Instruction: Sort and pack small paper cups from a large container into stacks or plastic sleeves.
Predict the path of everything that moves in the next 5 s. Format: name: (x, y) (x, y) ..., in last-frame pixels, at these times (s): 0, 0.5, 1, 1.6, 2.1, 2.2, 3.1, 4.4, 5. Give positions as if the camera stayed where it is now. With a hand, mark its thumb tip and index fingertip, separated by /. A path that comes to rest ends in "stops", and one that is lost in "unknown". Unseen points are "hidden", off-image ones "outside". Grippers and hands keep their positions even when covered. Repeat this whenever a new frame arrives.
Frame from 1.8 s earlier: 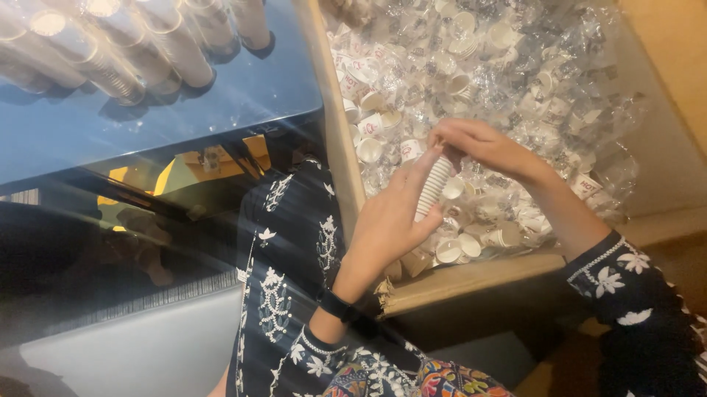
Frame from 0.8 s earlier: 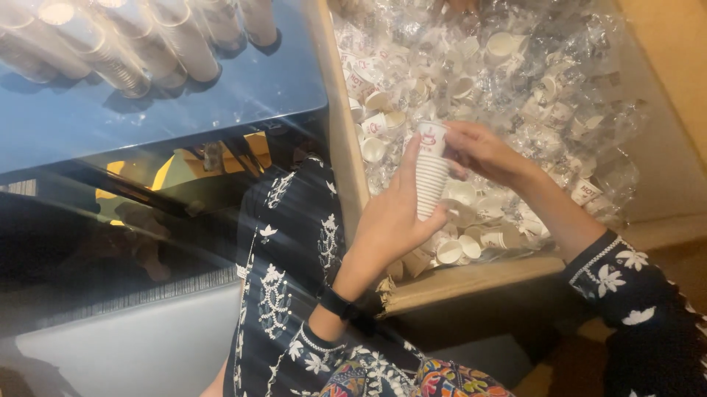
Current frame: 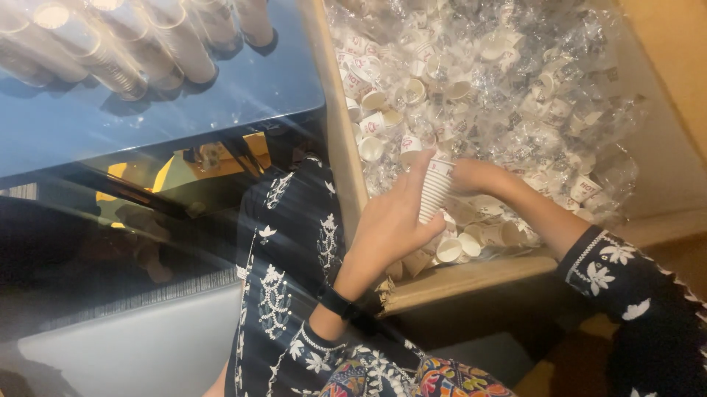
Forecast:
right hand: (437, 187)/(433, 182) (444, 184)/(437, 174) (464, 113)/(458, 104) (442, 131)/(436, 148) (467, 196)/(457, 182) (471, 198)/(464, 186) (462, 125)/(452, 134) (458, 154)/(450, 144) (454, 151)/(449, 136)

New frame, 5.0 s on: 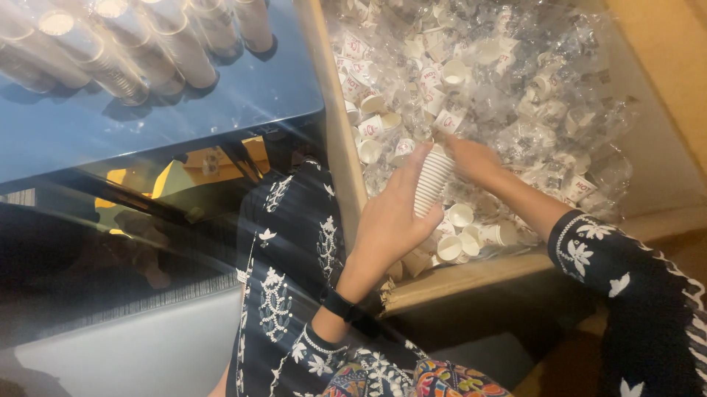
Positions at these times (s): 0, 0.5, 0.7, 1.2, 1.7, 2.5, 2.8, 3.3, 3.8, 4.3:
stack of white paper cups: (431, 181) (435, 186) (434, 186) (432, 183) (430, 182) (251, 126) (223, 90) (213, 65) (210, 74) (212, 73)
white paper cup with red print: hidden hidden (434, 138) (485, 73) (443, 139) hidden hidden hidden hidden hidden
left hand: (437, 208)/(423, 140) (439, 211)/(430, 145) (438, 212)/(426, 148) (436, 211)/(423, 144) (438, 210)/(407, 139) (230, 112)/(253, 96) (202, 83)/(213, 68) (207, 83)/(227, 67) (220, 113)/(233, 90) (312, 108)/(329, 93)
right hand: (448, 151)/(443, 137) (431, 167)/(432, 162) (440, 139)/(443, 137) (508, 73)/(505, 76) (465, 138)/(457, 144) (438, 145)/(421, 121) (429, 156)/(414, 135) (429, 152)/(415, 133) (427, 156)/(418, 141) (452, 211)/(434, 190)

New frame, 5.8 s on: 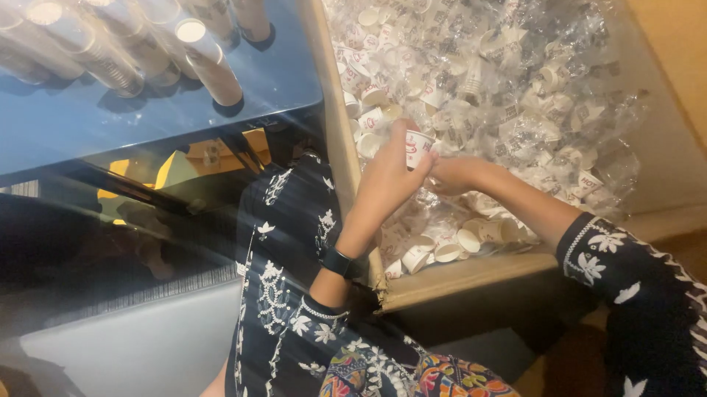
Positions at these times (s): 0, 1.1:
left hand: (433, 152)/(411, 125) (422, 173)/(417, 123)
right hand: (430, 190)/(418, 178) (445, 151)/(437, 148)

